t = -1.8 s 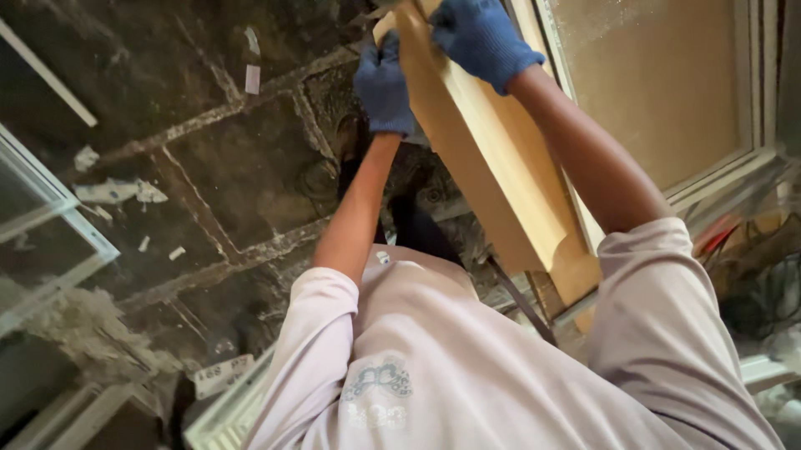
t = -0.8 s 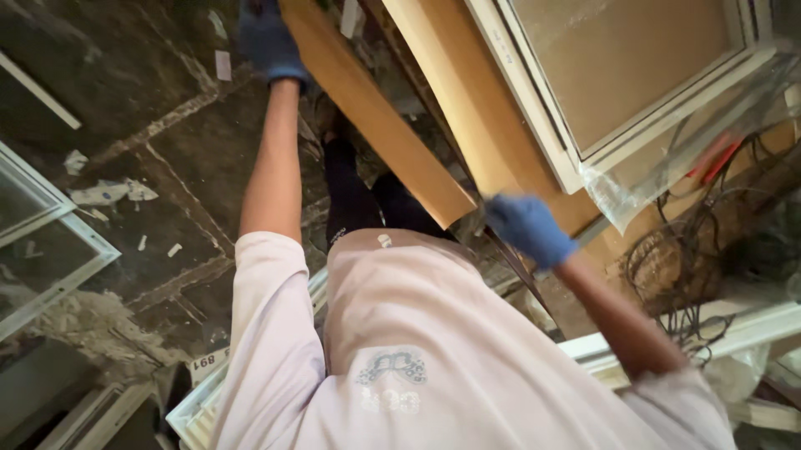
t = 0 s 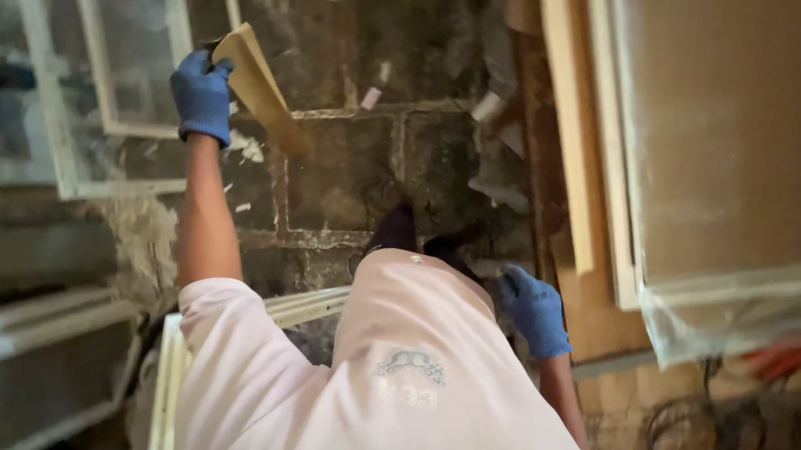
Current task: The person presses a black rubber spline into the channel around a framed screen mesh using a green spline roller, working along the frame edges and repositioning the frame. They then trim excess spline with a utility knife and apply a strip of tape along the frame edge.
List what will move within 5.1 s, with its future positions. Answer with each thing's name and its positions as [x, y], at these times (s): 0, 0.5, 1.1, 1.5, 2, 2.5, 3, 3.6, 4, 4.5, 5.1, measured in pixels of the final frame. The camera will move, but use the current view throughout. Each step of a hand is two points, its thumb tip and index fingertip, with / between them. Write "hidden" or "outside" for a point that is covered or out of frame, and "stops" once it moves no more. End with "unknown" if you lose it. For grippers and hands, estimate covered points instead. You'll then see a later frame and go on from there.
brown cardboard strip: [260, 90] [30, 357] hidden hidden hidden hidden hidden hidden hidden hidden hidden
utility knife blade: [496, 271] [396, 226] [263, 166] [403, 106] [552, 81] [553, 89] [587, 171] [573, 186] [540, 203] [538, 237] [547, 243]
large white framed mesh screen: [720, 125] [720, 125] [720, 125] [720, 125] [720, 125] [720, 125] outside outside [625, 3] [612, 21] [600, 25]
left hand: [227, 56]/[221, 53] outside [300, 397]/[300, 403] [312, 96]/[311, 89] outside outside outside [564, 33]/[572, 31] [525, 25]/[540, 22] [506, 45]/[522, 40] [499, 2]/[518, 0]
right hand: [500, 278]/[505, 270] [427, 153]/[428, 144] [290, 175]/[267, 161] [411, 121]/[409, 103] [563, 92]/[570, 85] [553, 90]/[560, 86] [581, 172]/[590, 175] [565, 187]/[565, 184] [533, 205]/[536, 206] [529, 233]/[532, 236] [548, 244]/[549, 245]

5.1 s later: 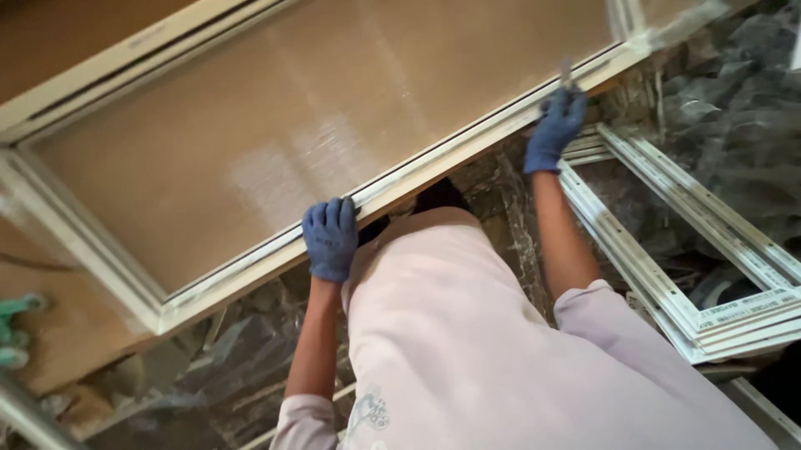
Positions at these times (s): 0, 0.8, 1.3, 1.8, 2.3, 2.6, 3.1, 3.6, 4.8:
utility knife blade: [566, 75] [328, 140] [147, 189] [51, 123] [44, 118] [39, 114] [76, 115] [130, 191] [105, 159]
large white framed mesh screen: [332, 106] [301, 107] [275, 107] [265, 98] [265, 98] [265, 98] [265, 98] [279, 103] [303, 146]
short translucent mesh strip: hidden hidden [94, 226] [94, 226] [94, 226] [94, 226] [94, 226] [94, 226] [18, 161]
left hand: [358, 211]/[353, 197] [241, 208]/[238, 204] [18, 111]/outside [34, 104]/[31, 102] [29, 103]/[23, 104] [22, 98]/[14, 100] [4, 124]/outside [54, 135]/[19, 111] [19, 156]/[9, 164]

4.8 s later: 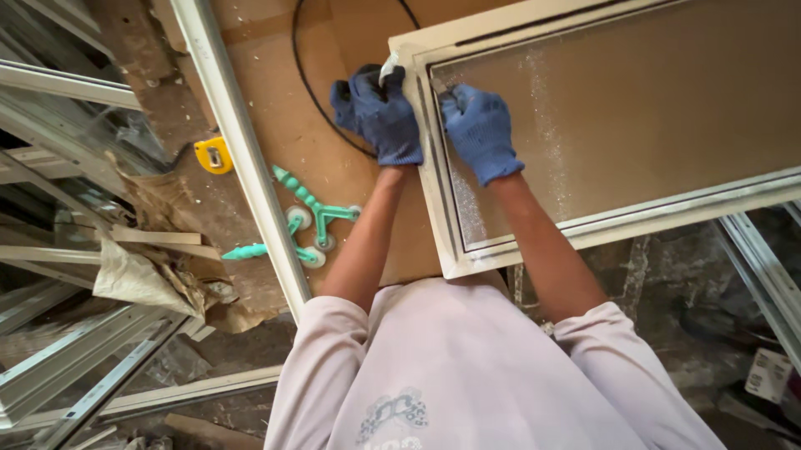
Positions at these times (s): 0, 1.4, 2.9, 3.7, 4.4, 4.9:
utility knife blade: [446, 93] hidden hidden outside [648, 168] [454, 230]
large white framed mesh screen: [688, 106] [688, 106] [688, 106] [698, 99] [724, 73] [651, 93]
short translucent mesh strip: [393, 75] [409, 167] [225, 22] [452, 214] stops
left hand: [399, 71]/[383, 75] [397, 119]/[378, 131] [238, 31]/[225, 10] [534, 208]/[541, 230] [473, 232]/[473, 236] [451, 240]/[451, 241]
right hand: [444, 97]/[450, 103] [538, 312]/[538, 309] [604, 280]/[602, 273] outside [669, 165]/[661, 164] [464, 228]/[459, 220]

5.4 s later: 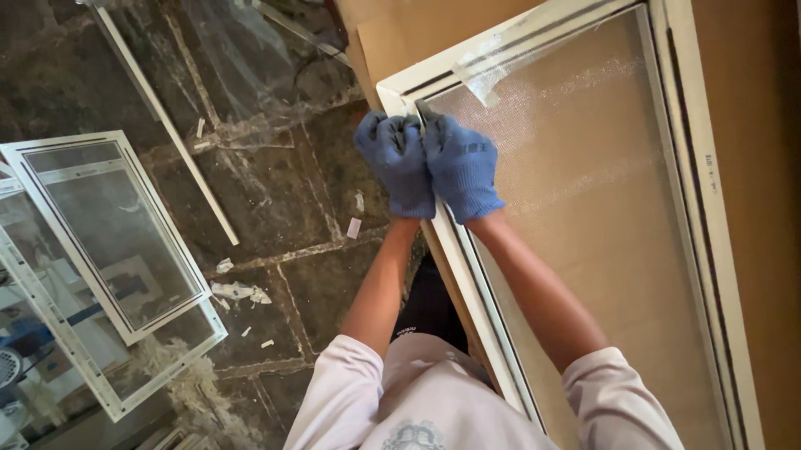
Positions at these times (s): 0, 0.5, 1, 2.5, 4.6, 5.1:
utility knife blade: [424, 112] [424, 111] [425, 113] [426, 104] [498, 274] [511, 321]
left hand: [411, 126]/[404, 127] [408, 117]/[399, 115] [408, 122]/[402, 117] [405, 117]/[402, 118] [479, 247]/[450, 239] unknown
right hand: [429, 127]/[432, 125] [425, 129]/[432, 133] [431, 123]/[441, 134] [431, 116]/[436, 121] [504, 285]/[504, 282] [519, 328]/[522, 329]

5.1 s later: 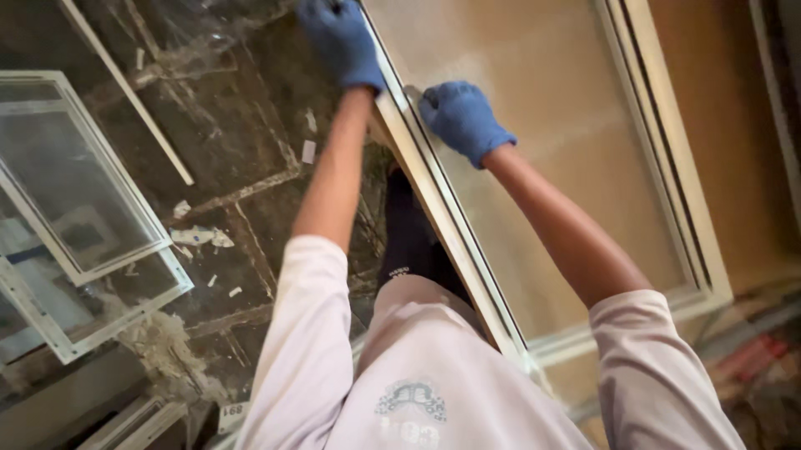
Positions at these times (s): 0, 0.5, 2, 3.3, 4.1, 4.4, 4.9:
utility knife blade: [414, 96] [488, 258] [528, 359] hidden hidden hidden hidden
large white framed mesh screen: [532, 131] [532, 131] [532, 131] [532, 188] [517, 187] [526, 146] [534, 127]
right hand: [421, 98]/[431, 112] [497, 266]/[501, 270] [532, 373]/[540, 380] [472, 364]/[474, 343] [468, 353]/[464, 337] [468, 348]/[464, 336] [473, 351]/[474, 328]

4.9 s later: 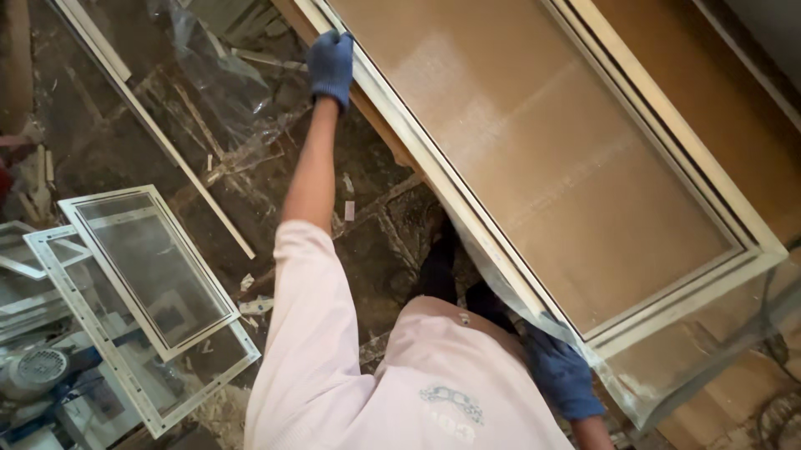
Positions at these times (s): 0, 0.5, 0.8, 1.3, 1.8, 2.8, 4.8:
large white framed mesh screen: [544, 144] [530, 129] [530, 128] [524, 136] [520, 128] stops
long translucent mesh strip: [469, 244] [469, 244] [469, 244] [446, 219] [451, 207] [431, 166] [392, 165]
left hand: [351, 13]/[348, 30] outside/[303, 14] outside outside outside outside/[289, 4] [228, 184]/[231, 173]
right hand: [530, 355]/[526, 331] [533, 351]/[532, 331] [537, 339]/[536, 321] [536, 346]/[534, 326] [540, 288]/[541, 280] [324, 0]/[335, 10] [413, 205]/[413, 197]

